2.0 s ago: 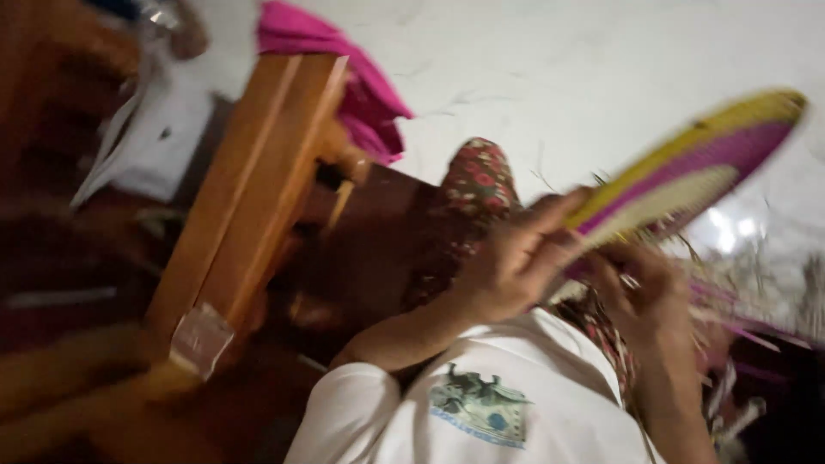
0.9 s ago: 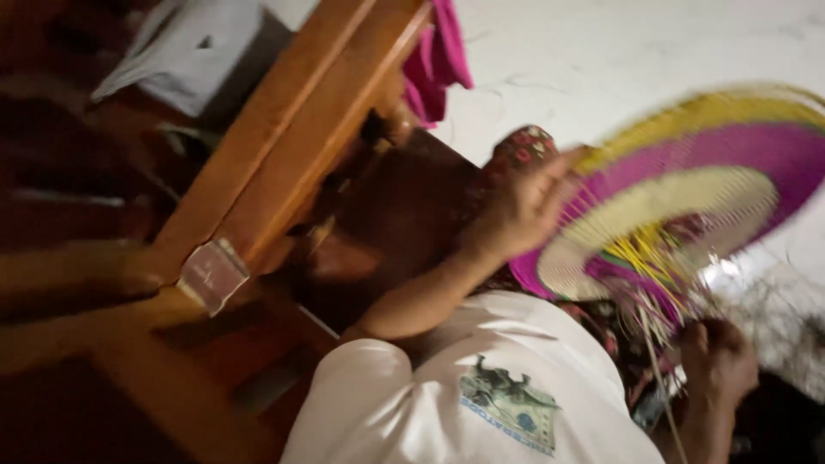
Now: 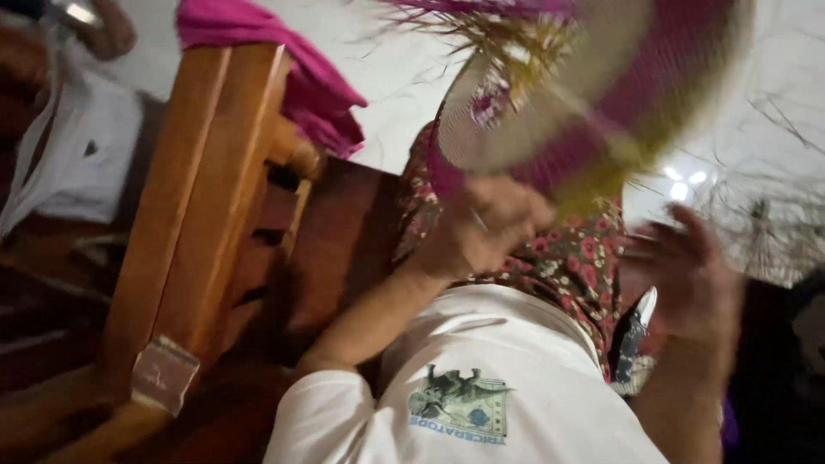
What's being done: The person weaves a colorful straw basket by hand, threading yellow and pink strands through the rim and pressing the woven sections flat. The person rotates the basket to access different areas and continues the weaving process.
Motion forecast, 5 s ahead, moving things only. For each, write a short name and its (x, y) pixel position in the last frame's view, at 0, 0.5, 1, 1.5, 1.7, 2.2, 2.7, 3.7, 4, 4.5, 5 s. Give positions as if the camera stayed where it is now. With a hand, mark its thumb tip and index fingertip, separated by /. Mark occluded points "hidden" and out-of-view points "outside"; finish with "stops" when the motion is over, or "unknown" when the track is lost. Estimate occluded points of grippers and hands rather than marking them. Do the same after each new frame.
pink, cream and yellow woven straw fan: (580, 84) (646, 137) (577, 167) (601, 131) (592, 141) (539, 124) (529, 159) (679, 135) (757, 156) (625, 236) (607, 237)
knife with dark patterned handle: (634, 335) (634, 335) (634, 335) (634, 335) (634, 335) (634, 335) (635, 317) (664, 325) stops
left hand: (502, 214)/(525, 214) (462, 206)/(470, 198) (439, 162)/(495, 148) (435, 176)/(488, 160) (507, 225)/(504, 200) (463, 175)/(459, 162) (465, 196)/(460, 180) (625, 139)/(630, 123) (583, 148)/(579, 139) (541, 259)/(549, 269) (542, 266)/(578, 266)
right hand: (689, 252)/(691, 232) (647, 254)/(659, 220) (611, 262)/(619, 219) (588, 249)/(584, 229) (587, 239)/(597, 223) (680, 229)/(677, 229) (620, 319)/(641, 323) (661, 238)/(667, 246) (736, 213)/(775, 210) (537, 246)/(551, 244) (529, 267)/(536, 261)

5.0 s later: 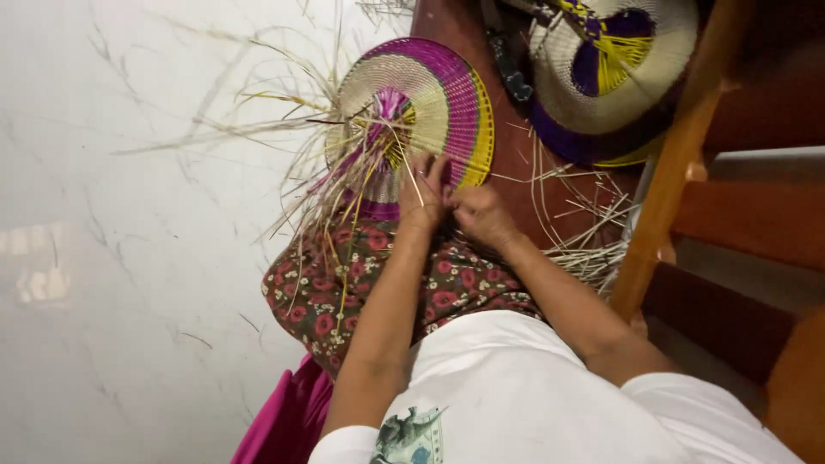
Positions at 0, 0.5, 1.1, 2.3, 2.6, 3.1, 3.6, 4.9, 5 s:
pink, cream and yellow woven straw fan: (412, 129) (419, 126) (421, 133) (423, 147) (420, 143) (418, 132) (419, 127) (421, 118) (419, 119)
left hand: (450, 190)/(446, 155) (482, 189)/(460, 147) (470, 181)/(455, 145) (465, 187)/(460, 169) (473, 192)/(447, 154) (475, 186)/(448, 151) (471, 180)/(435, 138) stops
right hand: (452, 207)/(445, 201) (463, 157)/(502, 103) (470, 136)/(497, 108) (476, 167)/(469, 155) (459, 170)/(491, 120) (448, 144)/(487, 83) (445, 120)/(489, 74) (434, 127)/(495, 73) (434, 119)/(496, 71)

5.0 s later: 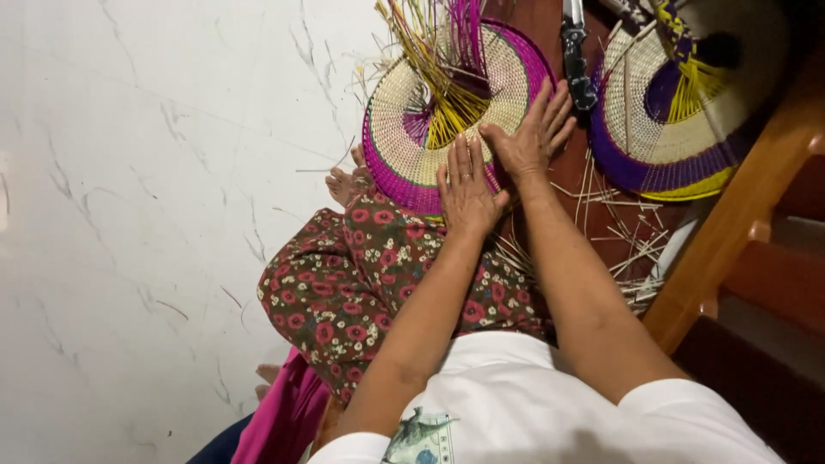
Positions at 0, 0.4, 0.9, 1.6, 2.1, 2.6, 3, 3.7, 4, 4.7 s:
left hand: (507, 189)/(474, 138) (508, 188)/(476, 139) (506, 191)/(471, 133) (503, 185)/(472, 132) (494, 189)/(474, 139) (494, 187)/(473, 135) (487, 186)/(473, 133) (488, 210)/(475, 156) (489, 208)/(476, 155) (491, 210)/(485, 165)
right hand: (476, 123)/(553, 77) (487, 98)/(560, 63) (473, 127)/(550, 75) (484, 120)/(550, 74) (483, 133)/(560, 90) (501, 113)/(557, 80) (486, 109)/(562, 77) (477, 166)/(549, 121) (496, 139)/(564, 90) (488, 163)/(550, 124)

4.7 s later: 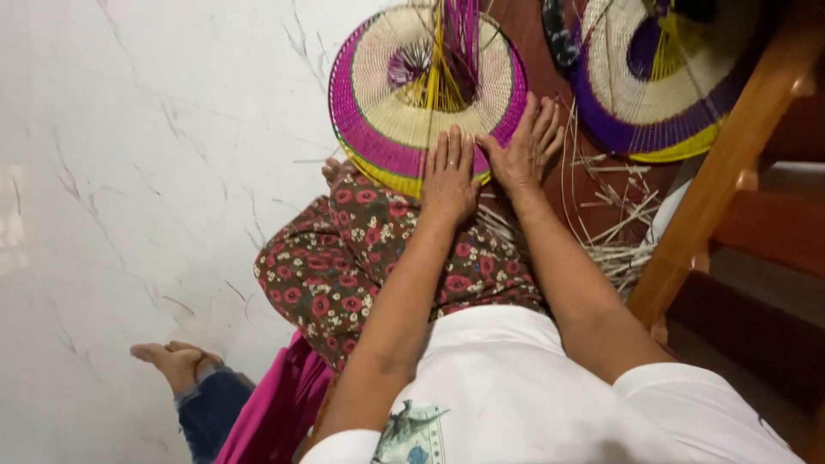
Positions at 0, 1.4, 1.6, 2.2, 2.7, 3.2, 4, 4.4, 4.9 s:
left hand: (480, 183)/(471, 138) (479, 178)/(478, 134) (485, 176)/(479, 129) (486, 180)/(474, 128) (481, 180)/(473, 128) (488, 176)/(466, 121) (494, 175)/(467, 117) (494, 174)/(470, 117) (468, 176)/(464, 130)
right hand: (474, 135)/(531, 92) (480, 89)/(523, 40) (485, 88)/(521, 37) (479, 98)/(523, 42) (483, 88)/(522, 37) (473, 114)/(523, 65) (472, 111)/(523, 53) (481, 99)/(523, 48) (467, 117)/(517, 75)

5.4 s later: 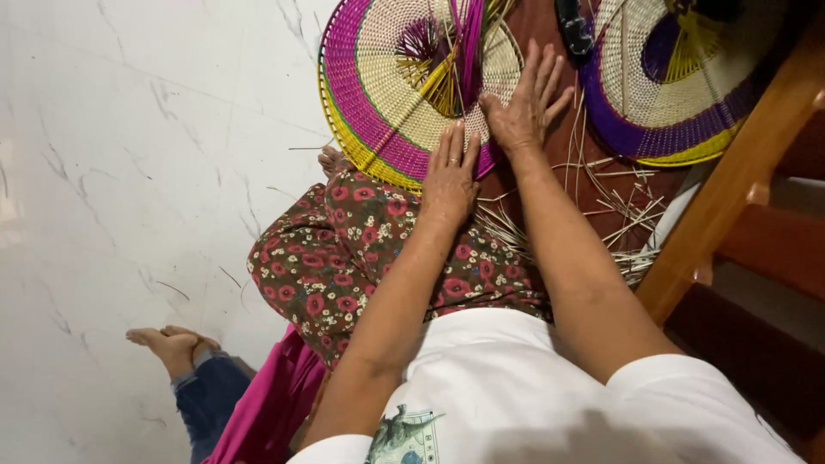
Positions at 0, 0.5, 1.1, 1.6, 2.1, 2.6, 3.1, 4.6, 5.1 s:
left hand: (478, 184)/(477, 132) (479, 185)/(477, 132) (480, 171)/(481, 127) (462, 166)/(475, 125) (486, 187)/(485, 138) (482, 184)/(489, 135) (469, 186)/(488, 137) (481, 185)/(492, 135) (477, 183)/(493, 135)
right hand: (475, 90)/(539, 44) (489, 81)/(535, 20) (478, 107)/(536, 56) (487, 84)/(530, 32) (479, 98)/(528, 55) (481, 86)/(525, 41) (474, 97)/(535, 49) (483, 107)/(532, 49) (485, 88)/(545, 39)

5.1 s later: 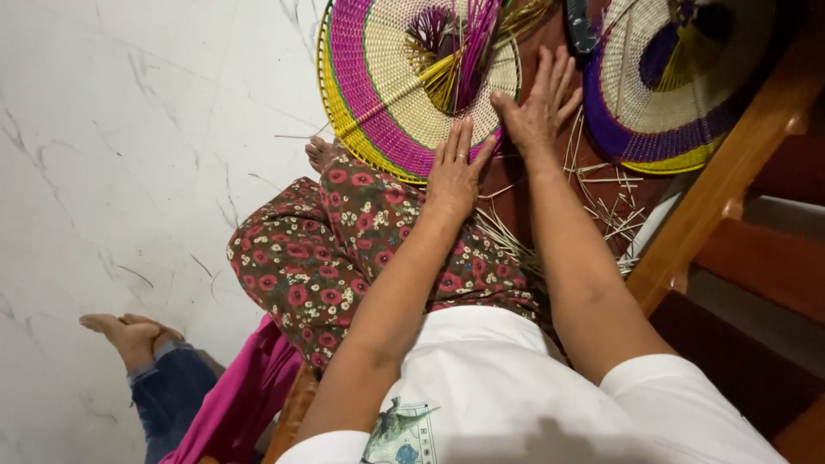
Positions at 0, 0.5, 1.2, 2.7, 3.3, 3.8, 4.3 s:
pink, cream and yellow woven straw fan: (418, 77) (417, 79) (418, 80) (428, 82) (441, 70) (619, 27) (529, 136)
left hand: (474, 184)/(492, 137) (465, 178)/(493, 136) (469, 184)/(494, 139) (463, 192)/(475, 164) (391, 129)/(346, 115) (406, 36)/outside (445, 168)/(424, 124)
right hand: (488, 91)/(548, 48) (502, 123)/(542, 81) (512, 75)/(535, 36) (450, 126)/(529, 79) (507, 90)/(558, 51) outside (614, 166)/(633, 153)

